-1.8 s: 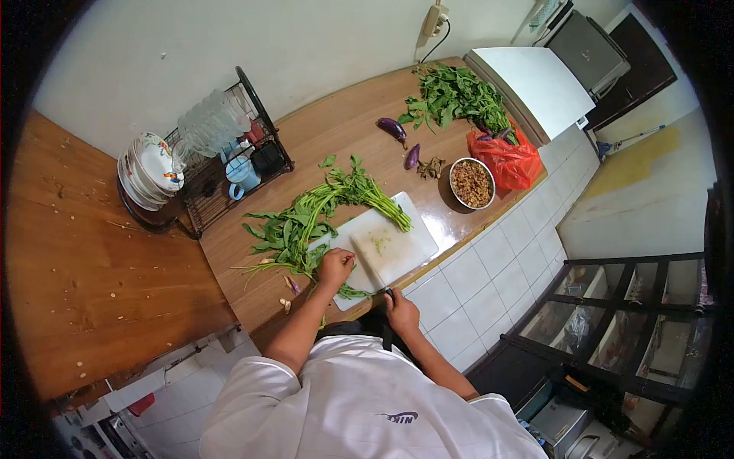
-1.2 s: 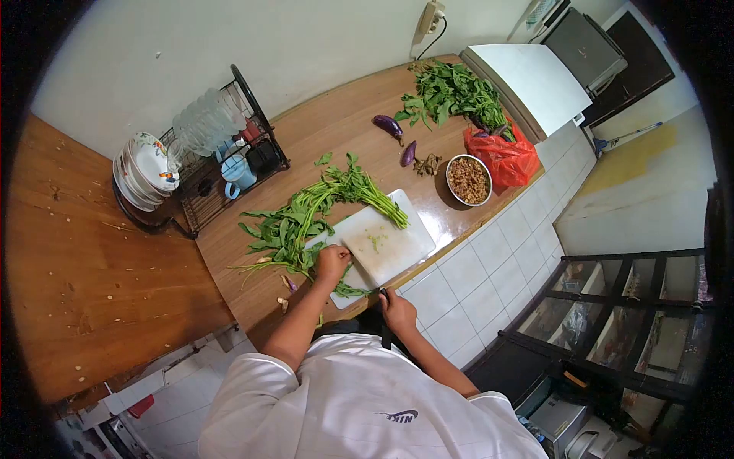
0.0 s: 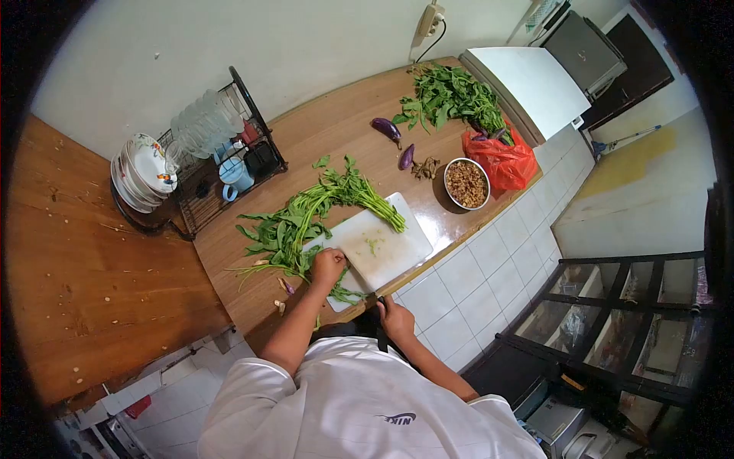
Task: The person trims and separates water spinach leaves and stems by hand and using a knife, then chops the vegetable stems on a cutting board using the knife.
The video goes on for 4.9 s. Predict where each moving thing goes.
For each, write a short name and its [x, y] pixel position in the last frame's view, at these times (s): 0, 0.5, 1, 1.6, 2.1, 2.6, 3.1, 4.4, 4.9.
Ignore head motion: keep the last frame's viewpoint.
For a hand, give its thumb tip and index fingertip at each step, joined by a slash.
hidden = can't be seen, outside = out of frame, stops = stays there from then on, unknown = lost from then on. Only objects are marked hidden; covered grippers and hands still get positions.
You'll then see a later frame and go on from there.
kitchen knife with black handle: [364, 283] [367, 285] [363, 274] [362, 276] [361, 280] [361, 282] [361, 284] [373, 272] [383, 268]
water spinach stem: [344, 269] [347, 268] [346, 266] [345, 268] [344, 270] [344, 270] [344, 270] [345, 270] [364, 249]
left hand: [343, 260]/[341, 258] [345, 260]/[343, 258] [344, 260]/[343, 257] [344, 260]/[342, 259] [342, 262]/[340, 259] [342, 261]/[340, 259] [342, 263]/[340, 261] [344, 264]/[340, 263] [366, 249]/[363, 248]
right hand: [378, 304]/[386, 300] [384, 305]/[391, 305] [377, 298]/[385, 294] [377, 299]/[385, 296] [376, 301]/[383, 297] [377, 303]/[384, 300] [377, 304]/[385, 300] [393, 298]/[399, 295] [397, 294]/[403, 293]

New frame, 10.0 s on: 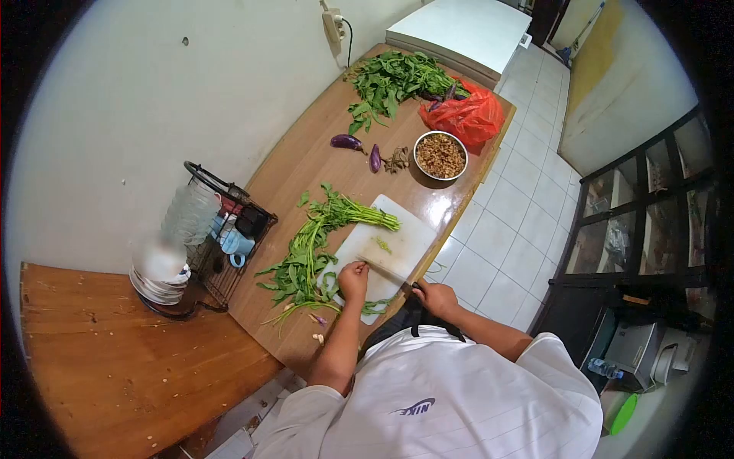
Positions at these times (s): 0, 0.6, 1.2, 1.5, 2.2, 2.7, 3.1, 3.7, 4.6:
kitchen knife with black handle: [392, 275] [388, 274] [384, 272] [383, 274] [378, 272] [381, 275] [385, 277] [386, 266] [395, 261]
right hand: [413, 292]/[419, 286] [410, 290]/[417, 285] [404, 289]/[411, 284] [404, 289]/[410, 285] [401, 289]/[408, 284] [405, 291]/[411, 286] [408, 292]/[414, 286] [407, 283]/[415, 278] [420, 279]/[426, 273]

